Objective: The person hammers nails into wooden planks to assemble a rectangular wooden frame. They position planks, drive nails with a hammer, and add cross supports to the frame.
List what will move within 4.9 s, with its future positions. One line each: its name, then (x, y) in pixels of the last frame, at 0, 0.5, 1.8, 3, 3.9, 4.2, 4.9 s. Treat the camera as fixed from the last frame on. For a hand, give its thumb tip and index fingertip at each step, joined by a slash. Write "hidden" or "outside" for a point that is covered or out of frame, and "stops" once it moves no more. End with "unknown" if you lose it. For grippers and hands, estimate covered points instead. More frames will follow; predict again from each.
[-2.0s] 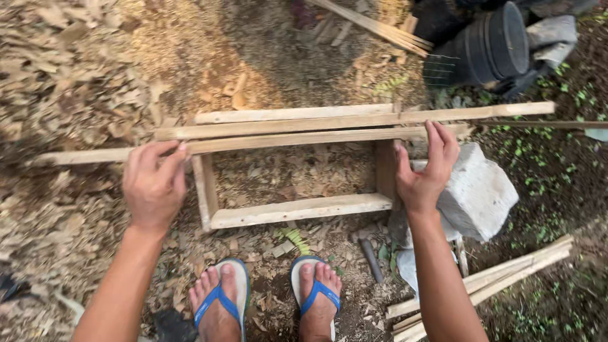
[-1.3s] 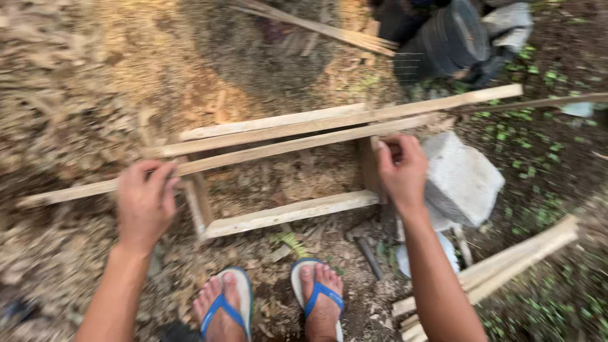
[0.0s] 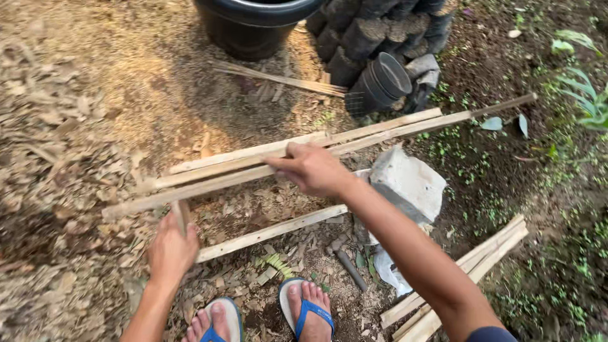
long thin wooden slat: (325, 154) (298, 166) (287, 160) (290, 163) (299, 157) stops
left hand: (192, 223)/(174, 211) (138, 224)/(131, 221) (124, 213)/(125, 206) (147, 213)/(134, 208) (144, 207)/(136, 202) stops
right hand: (282, 176)/(266, 160) (272, 186)/(256, 169) (308, 160)/(304, 156) (329, 151)/(330, 157) stops

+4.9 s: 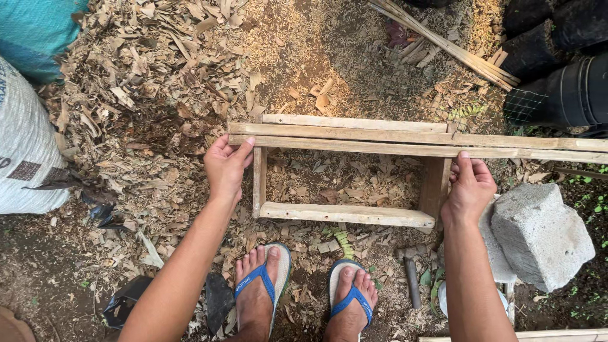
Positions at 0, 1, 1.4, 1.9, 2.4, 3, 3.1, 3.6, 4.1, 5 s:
long thin wooden slat: (423, 150) (414, 156) (410, 168) (410, 175) stops
white plastic bag of nails: (456, 298) (456, 298) (456, 298) (456, 298) (456, 298) (456, 298) (491, 324) (515, 340) outside (529, 340)
left hand: (251, 139)/(245, 131) (253, 138)/(243, 127) (243, 150)/(232, 140) (230, 157)/(210, 149) (277, 178)/(259, 151) (297, 211)/(297, 197) (311, 219)/(314, 207) outside (470, 309)/(491, 297) (466, 307)/(466, 303)
right hand: (465, 152)/(461, 160) (462, 156)/(450, 165) (452, 168)/(440, 173) (470, 232)/(463, 228) (453, 309)/(463, 307) (451, 317)/(454, 312) (457, 318)/(459, 313) (467, 315)/(468, 314) (457, 318)/(475, 307) (457, 316)/(466, 309)

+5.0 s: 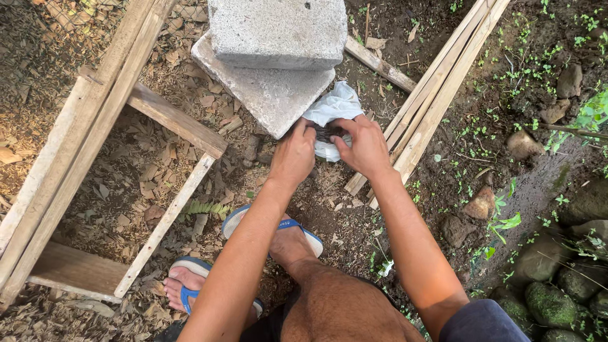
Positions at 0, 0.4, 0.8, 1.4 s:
left hand: (316, 132)/(315, 128) (308, 135)/(313, 118) (314, 137)/(317, 131) (258, 156)/(275, 140)
right hand: (330, 140)/(332, 126) (335, 145)/(335, 132) (340, 137)/(340, 127) (359, 134)/(364, 129)

